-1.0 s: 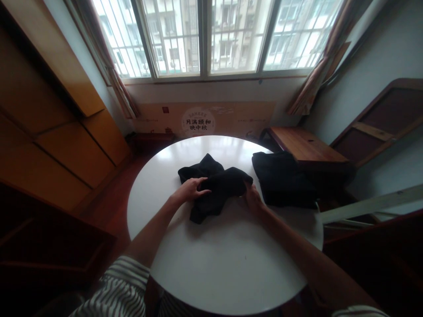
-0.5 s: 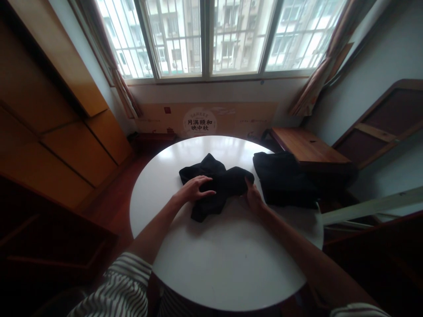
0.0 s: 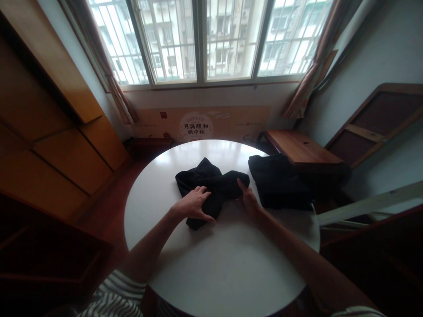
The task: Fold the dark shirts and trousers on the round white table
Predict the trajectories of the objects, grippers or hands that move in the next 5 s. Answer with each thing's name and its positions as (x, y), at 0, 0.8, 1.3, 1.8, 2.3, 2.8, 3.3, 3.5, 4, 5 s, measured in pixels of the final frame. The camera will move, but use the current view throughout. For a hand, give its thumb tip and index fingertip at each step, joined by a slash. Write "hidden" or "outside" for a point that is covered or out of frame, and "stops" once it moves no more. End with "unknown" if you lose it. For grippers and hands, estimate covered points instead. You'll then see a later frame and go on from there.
black polo shirt with striped sleeve: (210, 188) (204, 193) (214, 196) (220, 197) (221, 196) (218, 205) (218, 210) (214, 209) (207, 176) (215, 203)
right hand: (238, 180)/(233, 185) (231, 192)/(233, 198) (221, 203)/(221, 184) (227, 191)/(227, 199) (233, 201)/(225, 181) (228, 208)/(229, 204) (224, 195)/(221, 187) (226, 197)/(222, 193) (200, 199)/(203, 192) (237, 205)/(228, 181)

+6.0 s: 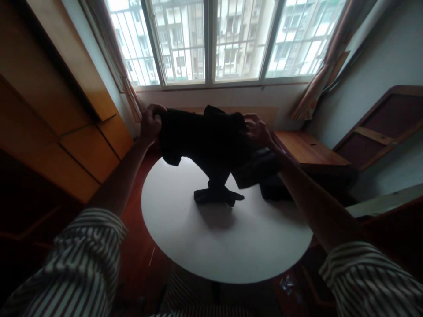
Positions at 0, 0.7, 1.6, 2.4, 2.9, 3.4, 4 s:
black polo shirt with striped sleeve: (211, 148) (209, 160) (213, 177) (218, 181) (208, 192) stops
right hand: (238, 136)/(241, 121) (215, 196)/(213, 183) (227, 216)/(228, 205) (278, 185)/(272, 182) (258, 218)/(258, 213) (247, 201)/(245, 196) (231, 202)/(229, 196)

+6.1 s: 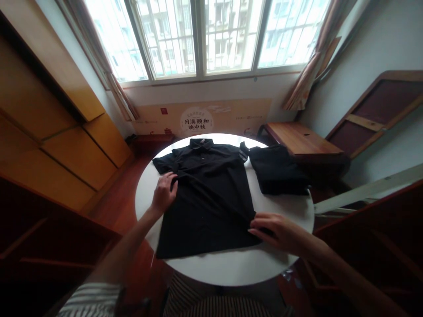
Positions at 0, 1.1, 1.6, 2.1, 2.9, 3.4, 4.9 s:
black polo shirt with striped sleeve: (208, 193) (208, 198) (209, 199) (207, 199) (209, 213) (210, 216) (212, 220)
left hand: (177, 183)/(178, 177) (182, 225)/(183, 226) (197, 147)/(197, 148) (195, 146)/(191, 142) (186, 186)/(195, 169) (177, 183)/(181, 181) (176, 199)/(180, 197)
right hand: (251, 230)/(251, 234) (242, 234)/(237, 232) (210, 189)/(208, 179) (210, 188)/(209, 178) (223, 175)/(215, 171) (233, 169)/(223, 165) (238, 194)/(223, 181)

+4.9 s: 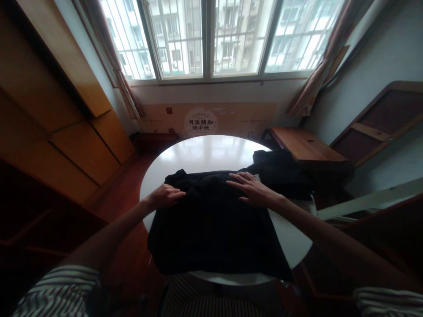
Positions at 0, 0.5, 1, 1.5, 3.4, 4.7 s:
black polo shirt with striped sleeve: (214, 220) (213, 220) (214, 223) (213, 211) (211, 198) (212, 196)
left hand: (180, 197)/(184, 195) (171, 185)/(164, 187) (185, 197)/(189, 197) (165, 170)/(170, 168) (167, 235)/(160, 238) unknown
right hand: (241, 196)/(227, 182) (235, 183)/(229, 182) (228, 201)/(219, 201) (251, 171)/(246, 164) (275, 234)/(265, 233) (233, 154)/(240, 152)

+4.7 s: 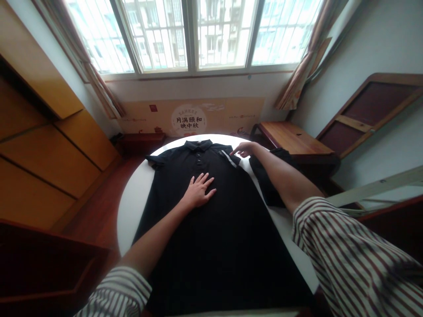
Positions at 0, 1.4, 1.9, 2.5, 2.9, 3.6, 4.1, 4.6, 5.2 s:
right hand: (227, 156)/(233, 153) (223, 152)/(223, 146) (209, 165)/(208, 155) (192, 213)/(189, 198) unknown

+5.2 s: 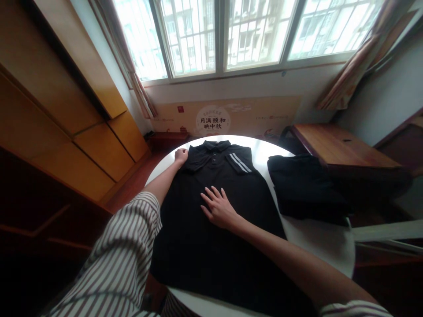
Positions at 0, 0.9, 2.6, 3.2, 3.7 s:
black polo shirt with striped sleeve: (214, 203) (213, 203) (215, 194) (217, 199) (217, 200)
left hand: (187, 151)/(189, 153) (186, 151)/(185, 150) (187, 223)/(195, 215) (152, 245)/(174, 238) (143, 251)/(157, 252)

